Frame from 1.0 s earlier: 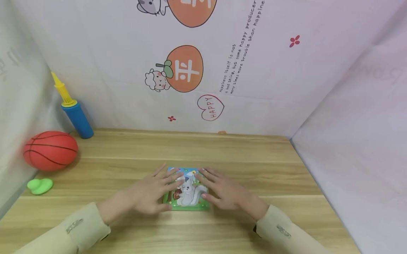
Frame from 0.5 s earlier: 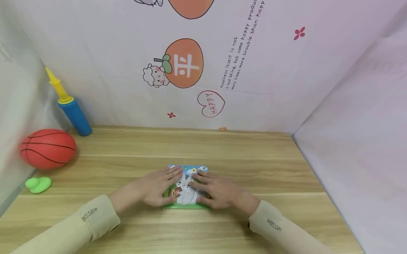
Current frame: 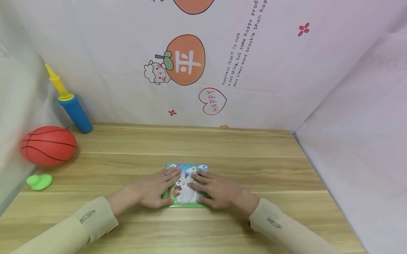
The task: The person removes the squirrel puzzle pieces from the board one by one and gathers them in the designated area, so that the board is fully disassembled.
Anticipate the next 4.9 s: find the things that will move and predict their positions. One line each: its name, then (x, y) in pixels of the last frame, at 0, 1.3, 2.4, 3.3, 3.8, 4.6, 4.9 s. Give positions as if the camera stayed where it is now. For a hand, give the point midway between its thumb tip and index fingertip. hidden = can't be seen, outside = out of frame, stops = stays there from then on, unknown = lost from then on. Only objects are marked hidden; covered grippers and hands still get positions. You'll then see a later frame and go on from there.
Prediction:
puzzle piece with sun and green trees: hidden (184, 184) (183, 183) (237, 176) stops
right hand: (196, 192) (186, 183) (186, 187) (239, 175) (241, 176) (178, 182) (174, 184)

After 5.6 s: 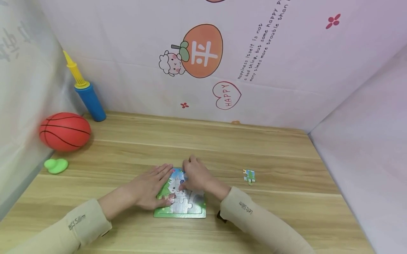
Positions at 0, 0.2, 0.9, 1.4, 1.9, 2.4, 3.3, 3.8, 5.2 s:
puzzle piece with blue sky and ear tip: (180, 176) (180, 176) (202, 169) (233, 172) stops
puzzle piece with treetop and sky: hidden hidden (170, 179) (170, 179) (170, 179) (170, 179) (170, 179) (166, 178) (213, 171)
right hand: (185, 181) (184, 180) (204, 171) (237, 171) (234, 171) (234, 171) (171, 180) (172, 181) (213, 169)

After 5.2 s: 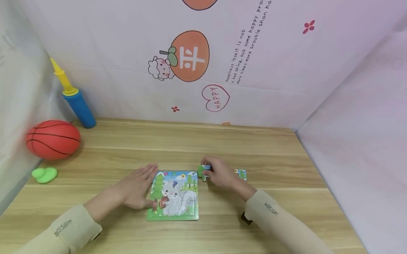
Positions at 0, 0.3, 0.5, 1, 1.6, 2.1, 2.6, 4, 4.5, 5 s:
puzzle piece with squirrel tail top: (189, 194) (189, 194) (189, 194) (189, 194) (189, 194) (189, 194) (188, 193) (228, 189) (241, 194) (240, 194)
right hand: (205, 170) (207, 172) (207, 172) (207, 172) (190, 190) (189, 196) (189, 196) (231, 188) (246, 192) (245, 193)

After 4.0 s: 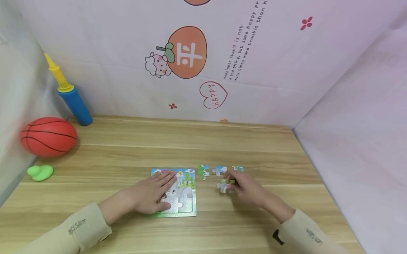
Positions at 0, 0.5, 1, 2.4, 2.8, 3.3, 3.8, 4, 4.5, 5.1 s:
puzzle piece with squirrel tail top: (225, 186) (238, 191) stops
puzzle piece with gray squirrel face: (173, 191) (173, 191) (173, 191) (173, 191) (170, 190) (171, 188) (196, 183) (214, 184) (222, 190) (221, 191)
right hand: (228, 185) (243, 189) (242, 190) (174, 193) (173, 190) (173, 187) (200, 178) (218, 179) (226, 186) (225, 187)

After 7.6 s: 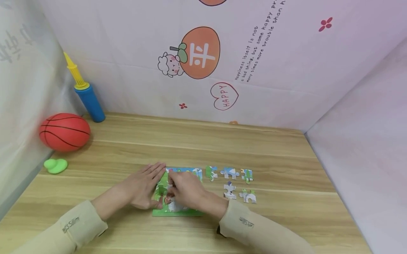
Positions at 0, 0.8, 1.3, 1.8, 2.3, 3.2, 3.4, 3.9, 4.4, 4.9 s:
puzzle piece with greenery and acorn top: (163, 187) (213, 195) (212, 193) (212, 194) (211, 194) hidden hidden (214, 192) stops
puzzle piece with tail base and grass: (193, 205) (193, 205) (193, 205) (193, 205) (193, 205) (193, 205) (191, 203) (193, 203) (226, 212) (251, 220)
right hand: (173, 188) (220, 190) (218, 190) (219, 191) (216, 187) (196, 202) (196, 202) (198, 206) (229, 211) (253, 215)

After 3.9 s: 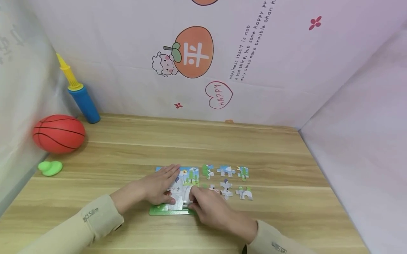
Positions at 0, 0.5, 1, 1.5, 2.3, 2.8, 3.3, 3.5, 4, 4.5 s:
puzzle piece with tail base and grass: (189, 201) (222, 208) (247, 216) (248, 215) (248, 213) stops
right hand: (194, 204) (225, 208) (249, 211) (250, 210) (225, 200) (175, 199) (176, 203) (176, 202) (174, 199) (176, 199)

